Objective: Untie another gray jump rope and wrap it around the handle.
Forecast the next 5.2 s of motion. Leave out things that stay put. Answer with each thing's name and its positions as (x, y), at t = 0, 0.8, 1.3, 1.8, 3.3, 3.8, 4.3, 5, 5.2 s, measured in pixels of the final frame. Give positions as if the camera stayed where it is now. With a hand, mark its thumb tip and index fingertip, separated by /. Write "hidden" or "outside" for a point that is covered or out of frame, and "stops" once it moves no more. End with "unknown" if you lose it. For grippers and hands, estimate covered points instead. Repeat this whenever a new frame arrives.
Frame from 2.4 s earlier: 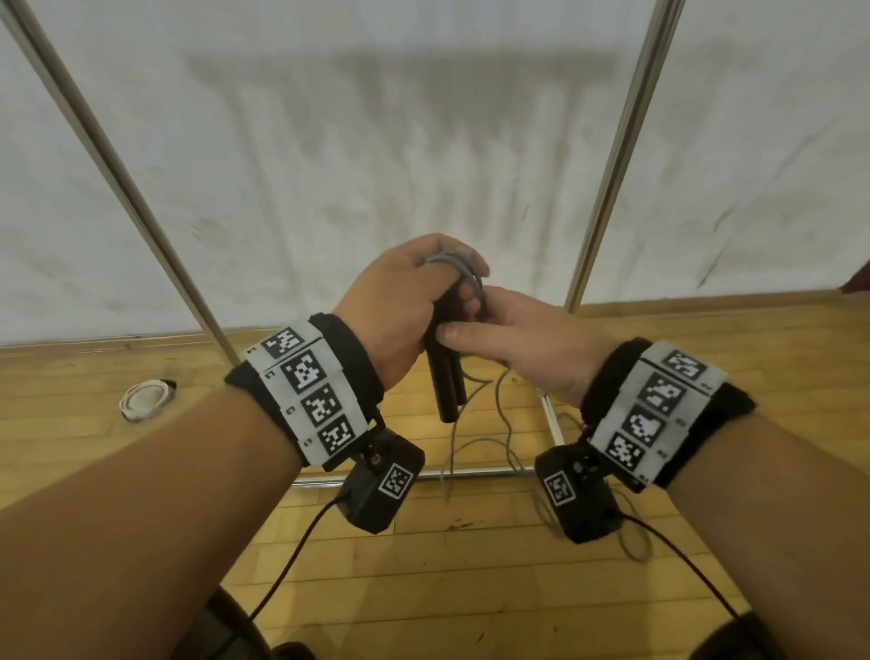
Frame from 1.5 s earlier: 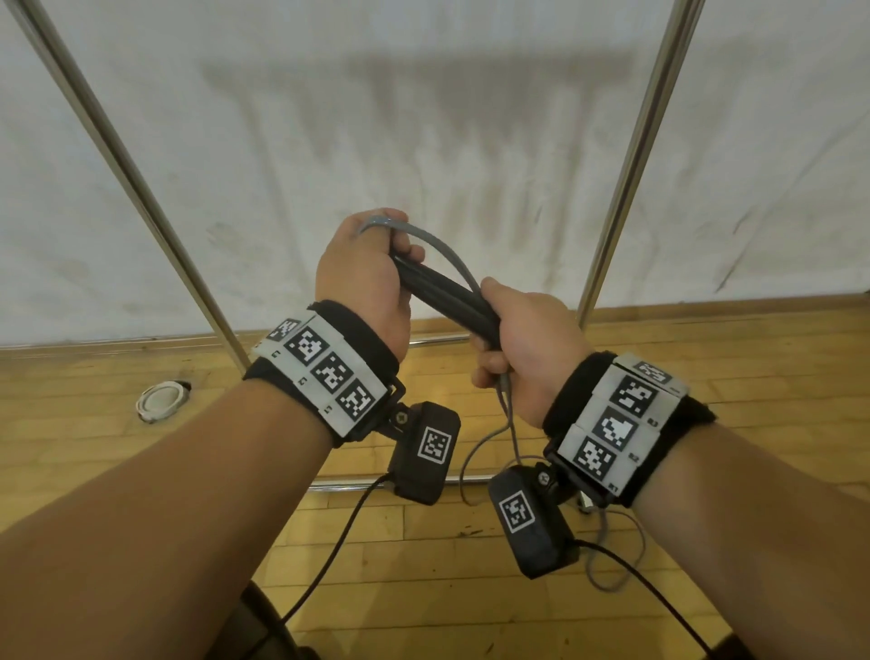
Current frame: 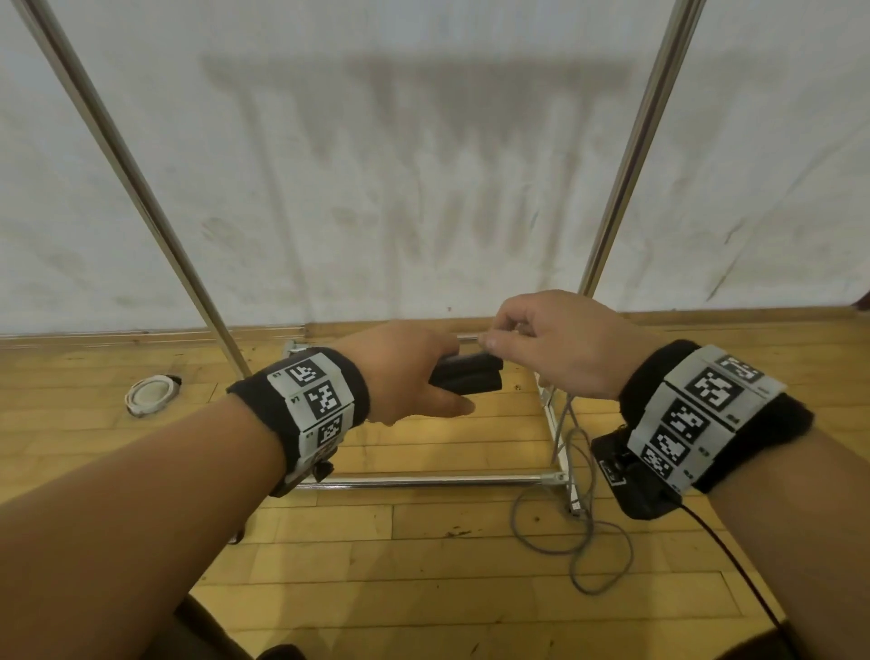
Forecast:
gray jump rope with black handles: (451, 373) (454, 384) (456, 379) (440, 332) (392, 268) (439, 383) (498, 418) (419, 344) (446, 393)
left hand: (474, 400)/(449, 378) (475, 408)/(448, 385) (486, 409)/(439, 392) (446, 351)/(424, 341) (401, 289)/(389, 296) (406, 388)/(419, 379) (483, 413)/(487, 391) (388, 347)/(395, 339) (413, 390)/(428, 383)
right hand: (480, 334)/(493, 350) (515, 343)/(535, 373) (511, 325)/(509, 335) (484, 347)/(482, 367) (455, 346)/(455, 381) (468, 353)/(484, 381) (491, 351)/(504, 380) (443, 371)/(464, 407) (457, 376)/(475, 396)

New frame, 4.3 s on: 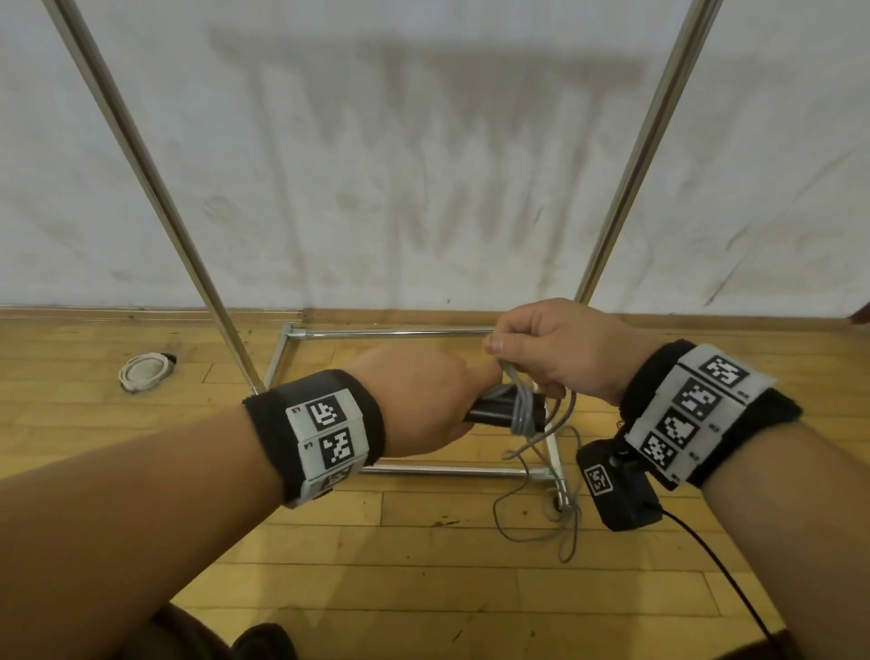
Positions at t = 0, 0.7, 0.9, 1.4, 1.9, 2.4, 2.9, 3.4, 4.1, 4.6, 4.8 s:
gray jump rope with black handles: (492, 407) (417, 330) (442, 380) (491, 363) (493, 397) (417, 287) (475, 403) (460, 330) (436, 276) (454, 265) (454, 262)
left hand: (478, 401)/(483, 379) (386, 332)/(394, 324) (409, 376)/(424, 370) (473, 353)/(487, 335) (477, 384)/(476, 376) (393, 299)/(400, 298) (461, 398)/(440, 400) (442, 323)/(454, 275) (450, 289)/(479, 297) (455, 287)/(471, 310) (469, 291)/(461, 308)
right hand: (489, 340)/(501, 369) (440, 356)/(459, 394) (454, 362)/(471, 383) (503, 307)/(514, 337) (508, 315)/(525, 342) (440, 340)/(451, 389) (467, 365)/(494, 375) (484, 305)/(481, 351) (449, 294)/(432, 317) (481, 318)/(506, 348) (503, 331)/(520, 350)

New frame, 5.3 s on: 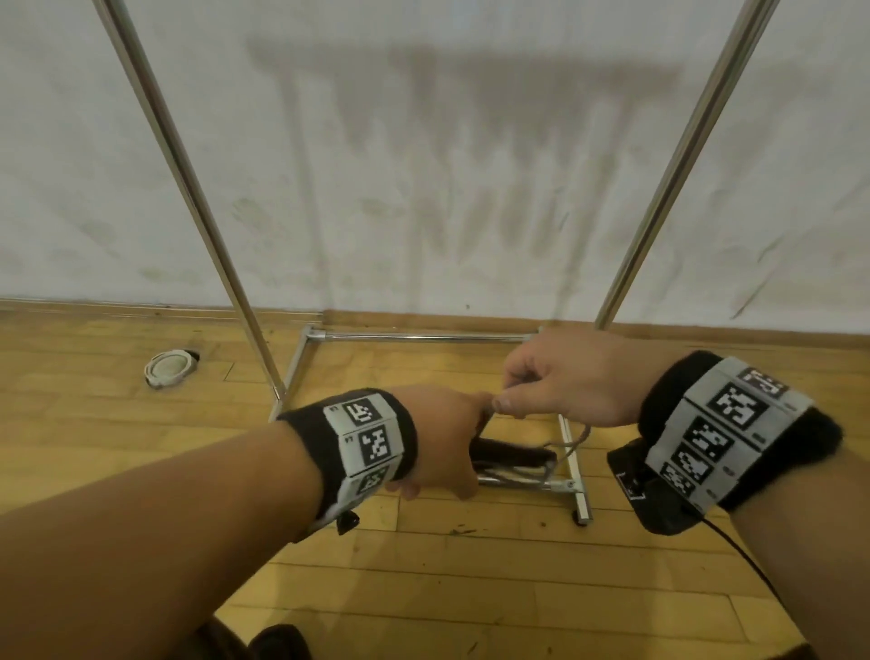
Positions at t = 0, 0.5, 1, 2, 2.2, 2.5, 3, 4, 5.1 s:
gray jump rope with black handles: (492, 455) (461, 307) (448, 271) (461, 306) (450, 300) (447, 288) (480, 443) (446, 302) (436, 327)
left hand: (470, 475)/(495, 409) (475, 345)/(465, 349) (454, 252)/(456, 286) (480, 333)/(471, 337) (468, 280)/(463, 315) (454, 277)/(466, 303) (468, 469)/(491, 433) (455, 277)/(464, 314) (463, 306)/(456, 332)
right hand: (486, 397)/(512, 413) (493, 359)/(491, 388) (500, 350)/(522, 385) (498, 346)/(511, 373) (499, 346)/(514, 373) (499, 348)/(515, 377) (491, 399)/(506, 400) (496, 355)/(517, 381) (508, 361)/(510, 390)

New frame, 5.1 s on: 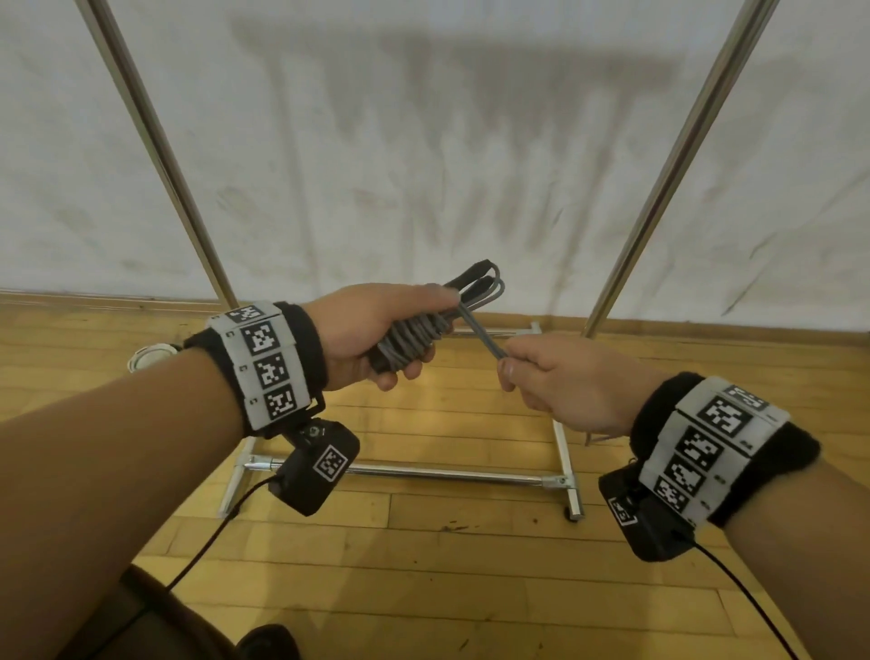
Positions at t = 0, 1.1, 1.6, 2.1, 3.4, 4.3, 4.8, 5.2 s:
gray jump rope with black handles: (430, 324) (465, 386) (434, 334) (447, 339) (467, 353) (450, 329) (455, 322) (471, 329)
left hand: (458, 303)/(450, 329) (467, 401)/(461, 399) (462, 312)/(458, 330) (483, 302)/(480, 339) (466, 375)/(461, 376) (472, 286)/(484, 316) (474, 281)/(486, 307) (486, 296)/(499, 308)
right hand: (503, 360)/(505, 389) (482, 365)/(492, 381) (518, 346)/(524, 368) (544, 358)/(547, 383) (492, 369)/(504, 382) (528, 320)/(522, 331) (530, 291)/(524, 293) (511, 285)/(501, 273)

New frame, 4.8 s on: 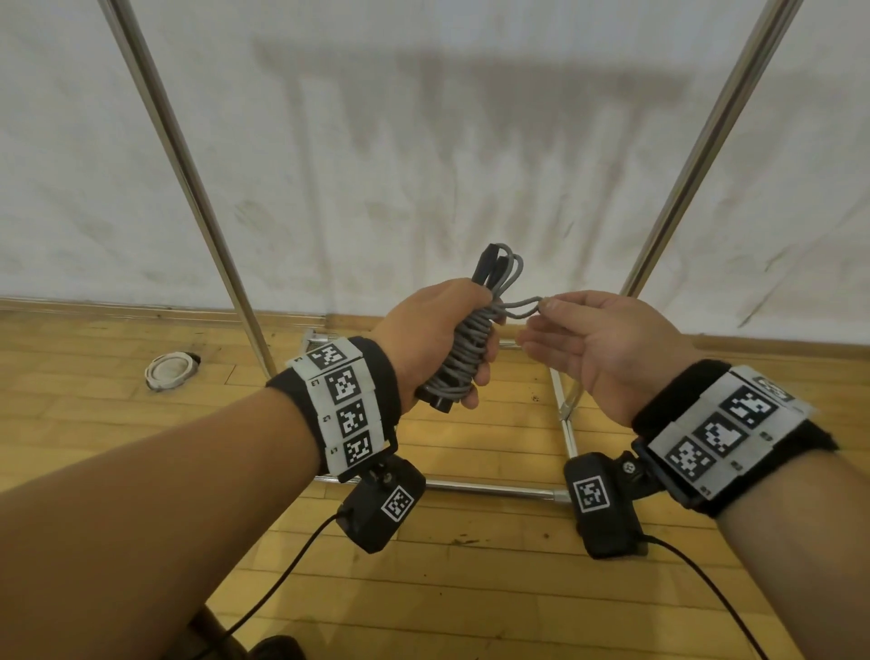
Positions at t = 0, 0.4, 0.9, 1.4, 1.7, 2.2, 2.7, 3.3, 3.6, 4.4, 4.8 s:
gray jump rope with black handles: (469, 335) (485, 342) (487, 341) (481, 339) (490, 346) (492, 350) (495, 318) (495, 332) (496, 333) (492, 327) (477, 325)
left hand: (488, 295)/(500, 320) (500, 309)/(513, 321) (495, 304)/(508, 319) (496, 300)/(507, 317) (500, 309)/(511, 322) (505, 319)/(509, 336) (505, 324)/(494, 342) (521, 339)/(496, 333) (526, 340)/(517, 291) (507, 345)/(510, 284) (517, 325)/(517, 297)
right hand: (544, 305)/(537, 306) (524, 299)/(514, 287) (533, 299)/(525, 272) (535, 303)/(519, 276) (532, 306)/(514, 282) (531, 312)/(535, 270) (524, 302)/(527, 282) (527, 288)/(523, 325) (526, 292)/(522, 321) (514, 299)/(515, 298) (504, 304)/(506, 303)

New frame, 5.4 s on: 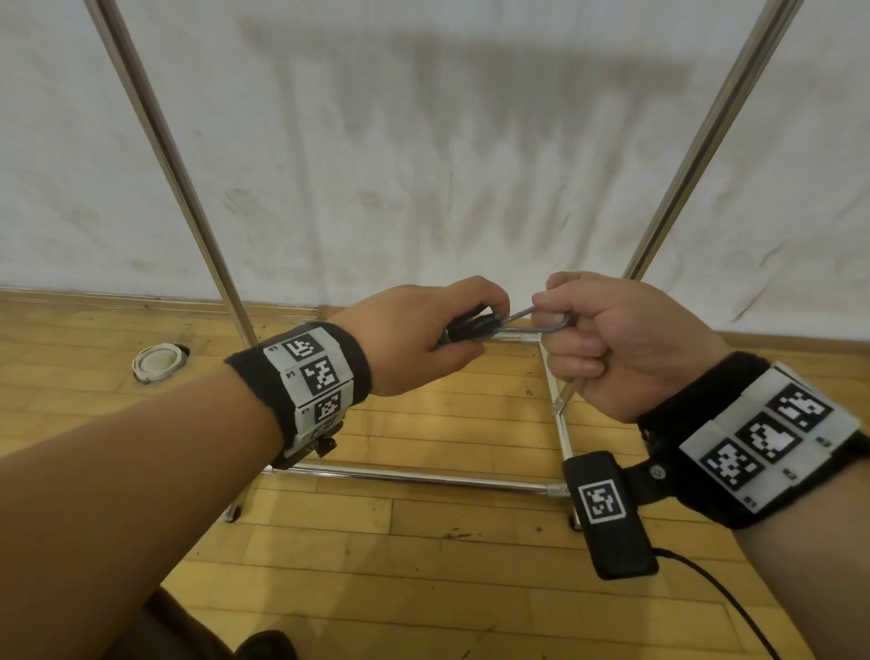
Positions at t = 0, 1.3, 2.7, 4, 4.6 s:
gray jump rope with black handles: (465, 329) (462, 382) (472, 371) (492, 380) (495, 379)
left hand: (480, 342)/(499, 305) (514, 331)/(512, 333) (515, 300)/(503, 328) (513, 309)/(510, 319) (457, 276)/(460, 281)
right hand: (536, 304)/(555, 290) (507, 310)/(504, 309) (521, 283)/(512, 300) (520, 293)/(514, 299) (493, 267)/(484, 269)

